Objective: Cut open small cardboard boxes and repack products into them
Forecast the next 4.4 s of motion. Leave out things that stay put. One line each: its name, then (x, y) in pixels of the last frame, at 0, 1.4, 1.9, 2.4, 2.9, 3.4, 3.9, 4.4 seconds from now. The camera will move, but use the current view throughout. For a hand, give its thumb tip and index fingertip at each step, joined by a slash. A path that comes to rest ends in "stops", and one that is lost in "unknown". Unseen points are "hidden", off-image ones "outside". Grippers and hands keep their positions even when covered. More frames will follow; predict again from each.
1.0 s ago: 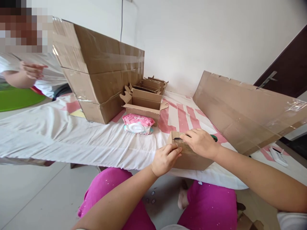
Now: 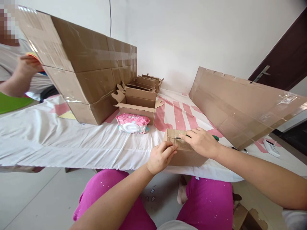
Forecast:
small white sticker: hidden hidden hidden (212, 165) (194, 181) (248, 176) (244, 176) (238, 162)
left hand: (175, 151)/(177, 146) (154, 130)/(154, 133) (165, 145)/(163, 141) (156, 136)/(156, 137) (189, 178)/(190, 184) (188, 177)/(189, 183) (188, 176)/(189, 182) (168, 144)/(167, 140)
right hand: (188, 138)/(181, 136) (209, 155)/(204, 153) (208, 156)/(206, 155) (212, 167)/(210, 163) (197, 180)/(196, 183) (250, 168)/(250, 168) (245, 171)/(246, 173) (240, 162)/(238, 160)

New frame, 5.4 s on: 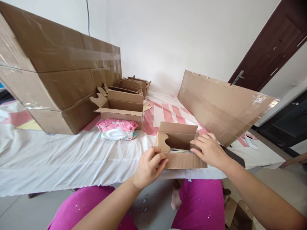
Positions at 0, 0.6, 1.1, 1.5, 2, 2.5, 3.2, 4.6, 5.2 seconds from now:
small brown cardboard box: (180, 147) (182, 147) (178, 150) (152, 133) (153, 141) (158, 153) (110, 142) stops
white Super Meal pouch: (180, 151) (183, 146) (199, 122) (212, 138) (182, 168) (187, 168) (181, 167) (180, 166) (175, 167)
left hand: (164, 159)/(165, 158) (168, 164)/(167, 151) (146, 150)/(155, 145) (121, 139)/(124, 131) (127, 142)/(126, 136) (134, 164)/(128, 160) (43, 160)/(26, 161) (167, 164)/(159, 170) (165, 161)/(161, 155)
right hand: (191, 148)/(189, 146) (195, 139)/(193, 144) (223, 117)/(224, 118) (227, 129)/(227, 129) (181, 190)/(178, 174) (182, 183)/(178, 171) (183, 182)/(178, 171) (192, 158)/(190, 153) (187, 161)/(186, 153)

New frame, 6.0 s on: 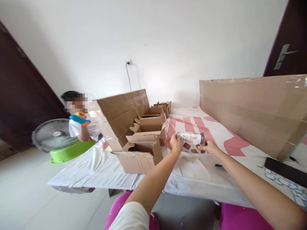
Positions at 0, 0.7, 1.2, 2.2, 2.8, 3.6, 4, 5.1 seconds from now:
small brown cardboard box: (139, 157) (139, 157) (139, 157) (146, 158) (147, 157) stops
white Super Meal pouch: (190, 142) (190, 168) (190, 168) (187, 167) (175, 172) stops
left hand: (179, 137)/(179, 135) (172, 167)/(172, 157) (155, 168)/(160, 163) (125, 155)/(122, 152) (126, 157)/(124, 154) (129, 157)/(128, 154) (128, 158)/(129, 155) (125, 159)/(128, 155)
right hand: (196, 147)/(197, 143) (194, 170)/(197, 163) (195, 171)/(200, 165) (195, 171)/(198, 167) (159, 157)/(157, 155) (137, 152)/(138, 156) (141, 155)/(138, 153) (147, 143)/(146, 141)

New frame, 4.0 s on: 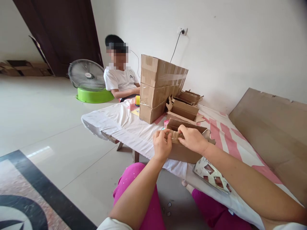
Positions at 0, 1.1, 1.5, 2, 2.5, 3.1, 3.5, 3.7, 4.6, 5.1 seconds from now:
left hand: (169, 134)/(170, 131) (168, 134)/(170, 131) (167, 138)/(173, 133) (166, 141)/(171, 143) (168, 140)/(171, 144) (169, 143)/(178, 140) stops
right hand: (181, 138)/(180, 134) (190, 129)/(189, 126) (189, 135)/(187, 136) (195, 143)/(190, 135) unknown

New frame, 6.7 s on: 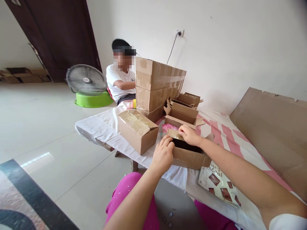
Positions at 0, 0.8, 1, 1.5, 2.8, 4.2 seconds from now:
small brown cardboard box: (187, 152) (188, 153) (187, 153) (190, 151) (184, 148) (182, 130)
left hand: (169, 148)/(175, 147) (169, 147)/(174, 147) (169, 147)/(175, 147) (169, 147)/(175, 147) (172, 155)/(179, 155) (175, 148)/(179, 138)
right hand: (180, 132)/(179, 134) (182, 135)/(181, 137) (185, 135)/(187, 137) (198, 133)/(203, 133) (195, 158)/(198, 152) (192, 135)/(195, 131)

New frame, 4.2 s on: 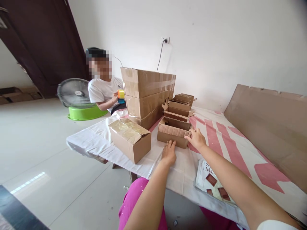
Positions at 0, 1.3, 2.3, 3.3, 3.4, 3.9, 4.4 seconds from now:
white Super Meal pouch: (214, 183) (218, 173) (193, 156) (168, 139) stops
left hand: (171, 152)/(174, 142) (204, 176)/(198, 160) (180, 157)/(177, 152) (172, 157)/(173, 144) (171, 157)/(171, 143) (166, 154)/(171, 148) unknown

